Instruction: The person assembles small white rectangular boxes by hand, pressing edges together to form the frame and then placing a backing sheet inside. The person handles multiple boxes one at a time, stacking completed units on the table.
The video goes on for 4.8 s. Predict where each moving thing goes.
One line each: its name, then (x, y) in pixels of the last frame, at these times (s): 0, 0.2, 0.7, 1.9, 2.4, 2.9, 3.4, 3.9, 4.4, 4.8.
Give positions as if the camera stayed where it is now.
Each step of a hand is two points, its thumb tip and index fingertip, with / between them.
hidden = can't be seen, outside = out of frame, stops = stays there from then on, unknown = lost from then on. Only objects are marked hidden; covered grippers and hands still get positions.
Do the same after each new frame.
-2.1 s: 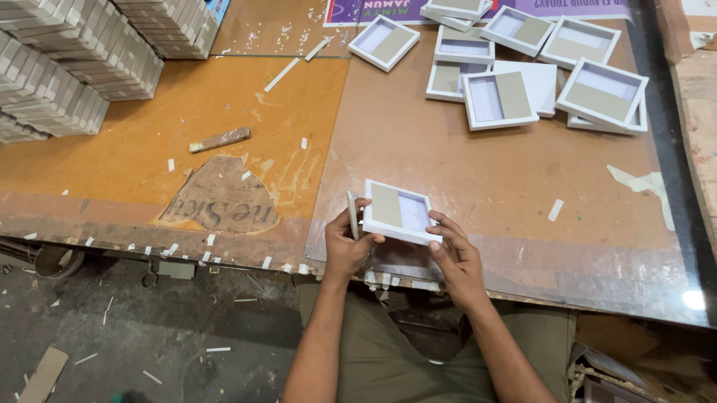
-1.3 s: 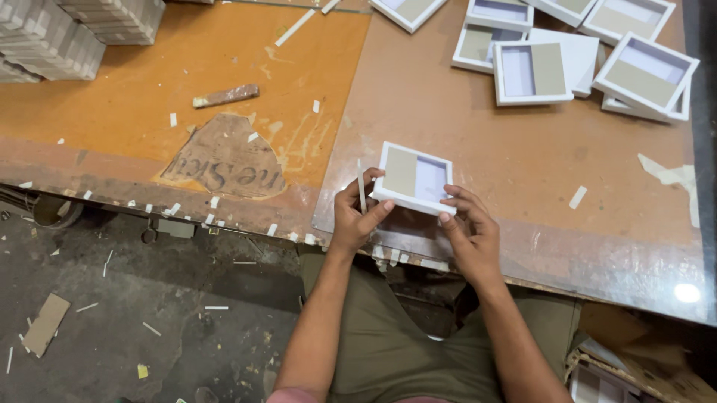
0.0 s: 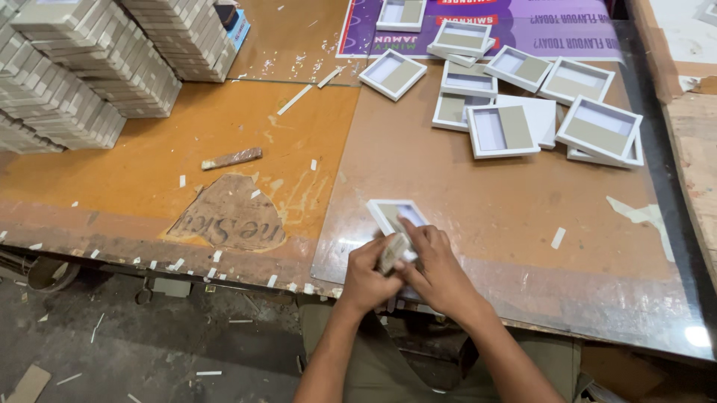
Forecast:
flat handheld smoothing tool: (391, 254) (387, 248) (428, 252) (368, 202) (423, 206) (406, 282) (412, 225) (350, 214) (385, 220) (373, 236)
small white box with grey insert: (400, 224) (400, 225) (403, 226) (406, 252) (418, 222) (402, 231) (391, 231) (444, 220) (444, 233) (439, 235)
left hand: (401, 264)/(400, 231) (409, 260)/(399, 231) (415, 262)/(420, 233) (377, 208)/(364, 189) (422, 213)/(415, 211) (408, 286)/(412, 288) (406, 226)/(402, 224) (352, 221)/(347, 224) (410, 217)/(419, 209) (400, 234)/(403, 222)
right hand: (396, 262)/(401, 219) (409, 259)/(406, 225) (440, 260)/(417, 233) (405, 292)/(405, 253) (433, 259)/(461, 229) (424, 291)/(455, 238) (413, 272)/(429, 190) (496, 212)/(490, 237) (422, 266)/(468, 224) (429, 270)/(463, 227)

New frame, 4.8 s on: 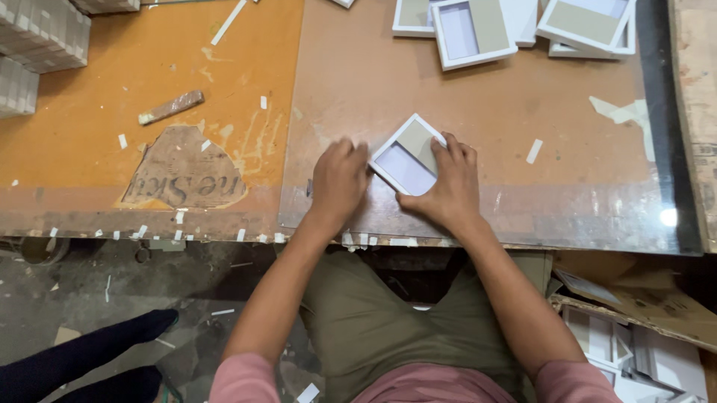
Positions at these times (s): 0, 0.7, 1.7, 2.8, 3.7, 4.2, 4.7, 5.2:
flat handheld smoothing tool: (339, 174) (438, 151) (423, 145) (337, 192) (387, 159) (363, 178) (387, 152) (336, 231)
small white box with grey insert: (411, 159) (422, 172) (435, 176) hidden hidden hidden hidden hidden
small white box with grey insert: hidden hidden (526, 67) (526, 67) (423, 203) (419, 169) (404, 208) (403, 203)
left hand: (368, 165)/(369, 152) (425, 149)/(428, 149) (431, 153)/(440, 145) (357, 196)/(357, 186) (386, 170)/(384, 156) (361, 146)/(364, 148) (407, 164)/(420, 156) (349, 232)/(361, 218)
right hand: (405, 199)/(438, 146) (402, 201)/(458, 136) (434, 216)/(482, 140) (528, 104)/(594, 72) (428, 206)/(444, 183) (446, 193)/(459, 173) (392, 246)/(434, 211) (397, 249)/(433, 209)

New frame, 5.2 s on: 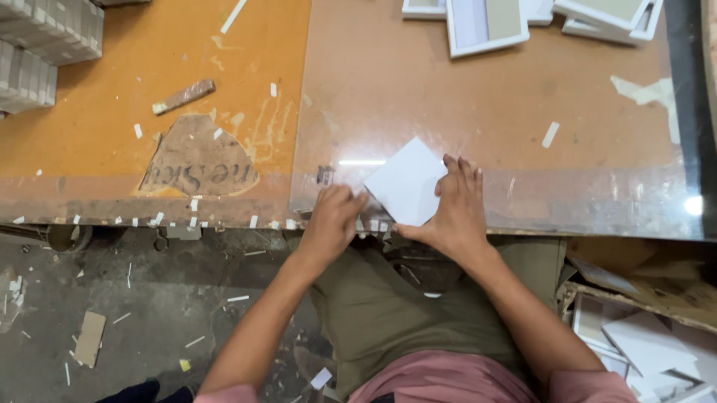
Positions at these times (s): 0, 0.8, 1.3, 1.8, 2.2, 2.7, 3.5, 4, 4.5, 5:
flat handheld smoothing tool: (342, 209) (400, 192) (364, 183) (426, 204) (362, 155) (416, 198) (418, 244) (335, 126) (325, 146) (322, 156)
small white box with grey insert: (409, 182) (415, 183) (404, 190) (400, 183) (400, 189) (406, 178) (404, 205) (443, 223) hidden hidden
small white box with grey insert: (487, 20) (487, 20) (487, 20) (487, 20) (487, 20) (487, 20) (487, 20) (487, 20) (487, 20) (456, 94)
left hand: (354, 210)/(366, 196) (424, 213)/(438, 203) (359, 194)/(357, 173) (415, 220)/(424, 192) (379, 168)/(370, 134) (417, 205)/(409, 177) (437, 261)/(427, 207) (351, 117)/(345, 112) (334, 141)/(314, 131) (327, 150)/(315, 134)
right hand: (402, 228)/(439, 188) (407, 236)/(470, 181) (418, 215)/(452, 173) (418, 214)/(413, 185) (415, 206)/(402, 175) (413, 210)/(407, 180) (409, 242)/(413, 201) (448, 256)/(450, 237) (571, 252)/(612, 228) (434, 105)/(440, 102)

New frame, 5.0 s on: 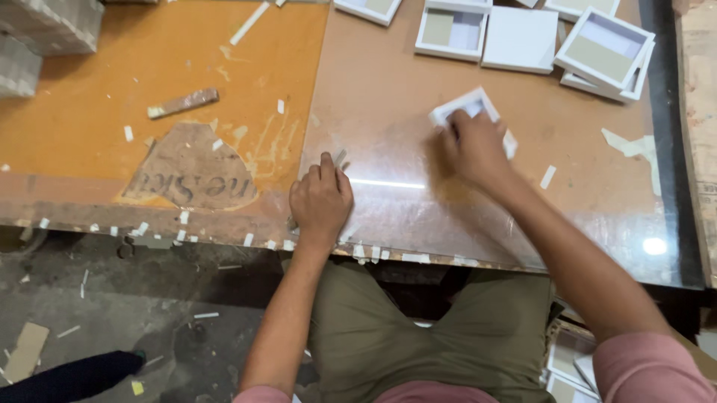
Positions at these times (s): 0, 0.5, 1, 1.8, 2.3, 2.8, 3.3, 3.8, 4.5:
flat handheld smoothing tool: (332, 171) (370, 195) (389, 134) (379, 235) (407, 260) (401, 254) (385, 203) (441, 210) (412, 225)
small white box with grey insert: (474, 123) (445, 192) (445, 193) (434, 199) (415, 200) (421, 193) (411, 176) (399, 179) (388, 218)
left hand: (337, 165)/(325, 148) (394, 205)/(404, 193) (414, 153)/(426, 148) (391, 237)/(395, 218) (427, 277)/(425, 252) (407, 261)/(404, 250) (396, 192)/(389, 184) (442, 211)/(430, 191) (404, 237)/(406, 200)
right hand: (446, 130)/(451, 127) (413, 225)/(429, 181) (424, 236)/(433, 188) (426, 225)/(421, 187) (438, 169)/(429, 157) (421, 183)/(438, 153) (438, 185)/(444, 168) (449, 206)/(433, 182) (438, 224)/(422, 205)

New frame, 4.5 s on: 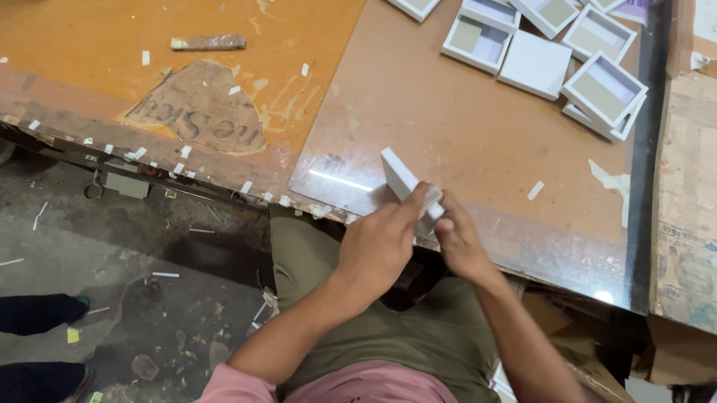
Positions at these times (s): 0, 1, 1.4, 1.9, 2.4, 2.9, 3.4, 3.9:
flat handheld smoothing tool: (426, 201) (422, 217) (357, 118) (439, 236) (363, 118) (425, 235) (361, 140) (376, 183)
small white box with grey insert: (409, 186) (400, 185) (397, 204) (408, 202) (411, 205) (410, 191) (422, 227) (430, 203)
left hand: (415, 212)/(425, 178) (425, 230)/(422, 195) (373, 126)/(379, 102) (452, 252)/(451, 213) (377, 117)/(378, 97) (438, 253)/(437, 204) (371, 140)/(375, 123) (394, 187)/(378, 159)
right hand: (443, 213)/(428, 196) (411, 241)/(406, 224) (400, 232)/(405, 198) (410, 240)/(422, 197) (415, 226)/(420, 198) (415, 262)/(417, 226) (415, 246)/(424, 220) (389, 237)/(413, 193)

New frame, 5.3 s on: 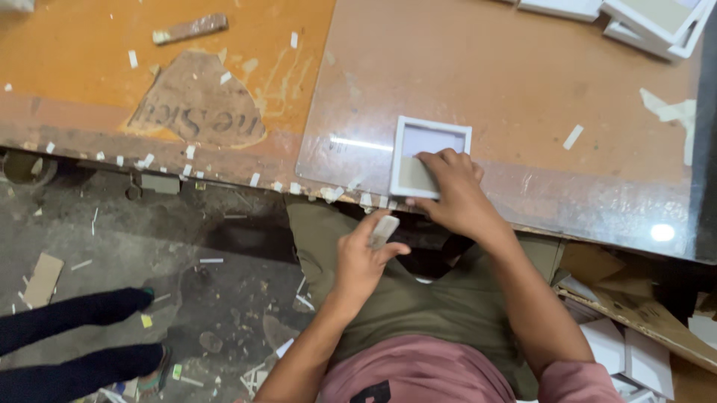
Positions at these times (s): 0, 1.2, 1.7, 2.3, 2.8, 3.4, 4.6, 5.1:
flat handheld smoothing tool: (382, 233) (429, 143) (408, 192) (382, 188) (397, 227) (404, 236) (418, 133) (454, 174)
small white box with grey insert: (431, 159) (450, 166) (430, 167) (429, 164) (428, 167) (700, 341) (618, 313) (618, 313)
small white box with grey insert: (658, 13) (658, 13) (658, 13) (658, 13) (658, 13) (658, 13) (487, 180) (438, 145)
left hand: (409, 243)/(386, 209) (459, 149)/(462, 140) (417, 218)/(433, 220) (405, 184)/(411, 161) (393, 232)/(395, 217) (399, 240)/(400, 228) (433, 155)/(438, 100) (443, 185)/(462, 149)
right hand: (413, 207)/(421, 156) (439, 209)/(497, 150) (443, 215)/(451, 159) (436, 207)/(465, 170) (422, 218)/(427, 142) (611, 357)/(635, 280) (481, 224)/(440, 165) (440, 199)/(424, 171)

